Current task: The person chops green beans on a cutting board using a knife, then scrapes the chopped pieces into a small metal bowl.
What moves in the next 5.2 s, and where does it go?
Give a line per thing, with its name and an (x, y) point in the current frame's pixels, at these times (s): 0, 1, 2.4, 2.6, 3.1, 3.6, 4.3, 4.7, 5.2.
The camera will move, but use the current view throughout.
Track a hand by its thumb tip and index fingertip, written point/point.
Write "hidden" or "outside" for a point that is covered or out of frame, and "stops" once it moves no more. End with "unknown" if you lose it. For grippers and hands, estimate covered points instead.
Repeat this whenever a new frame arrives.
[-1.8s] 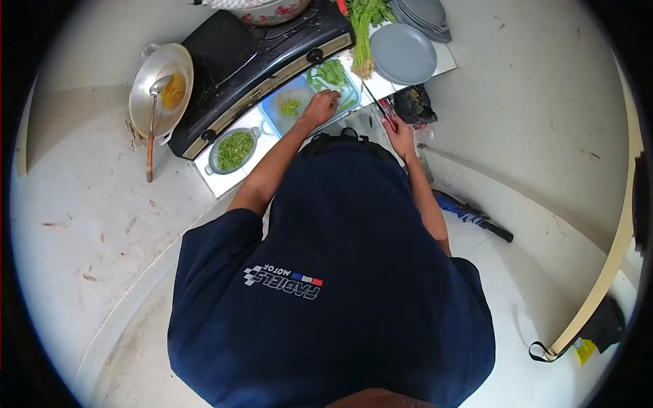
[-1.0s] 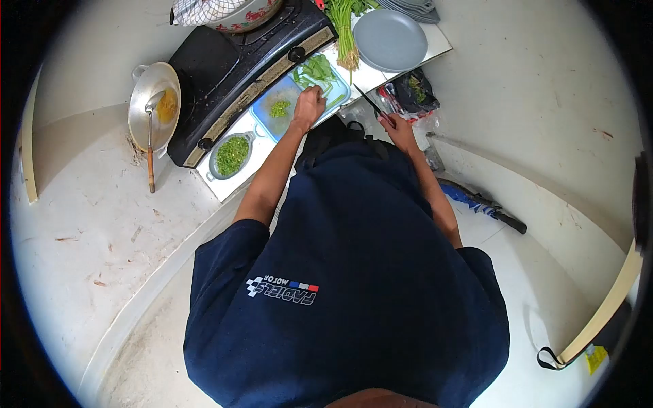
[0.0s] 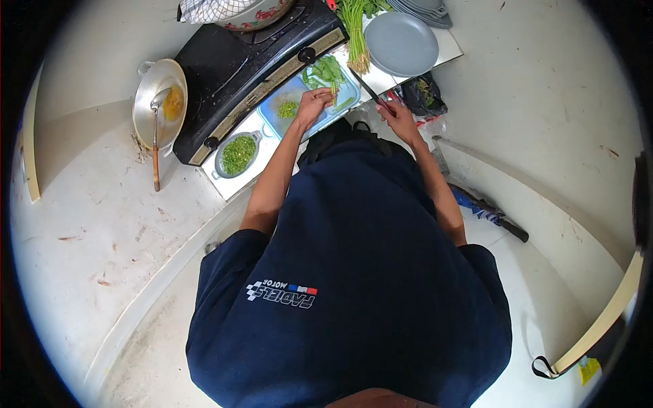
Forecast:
red-handled kitchen knife: (368, 89) (301, 102) (301, 126) (302, 126) (307, 126) (304, 127) (299, 127) stops
green bean pod: (334, 96) (293, 128) (281, 126) (284, 129) stops
left hand: (334, 95)/(337, 92) (292, 137)/(292, 133) (282, 134)/(283, 127) stops
right hand: (378, 108)/(382, 113) (311, 119)/(316, 118) (313, 134)/(322, 130) (314, 134)/(323, 129) (321, 135)/(327, 127) (317, 136)/(325, 129) (305, 133)/(314, 128) stops

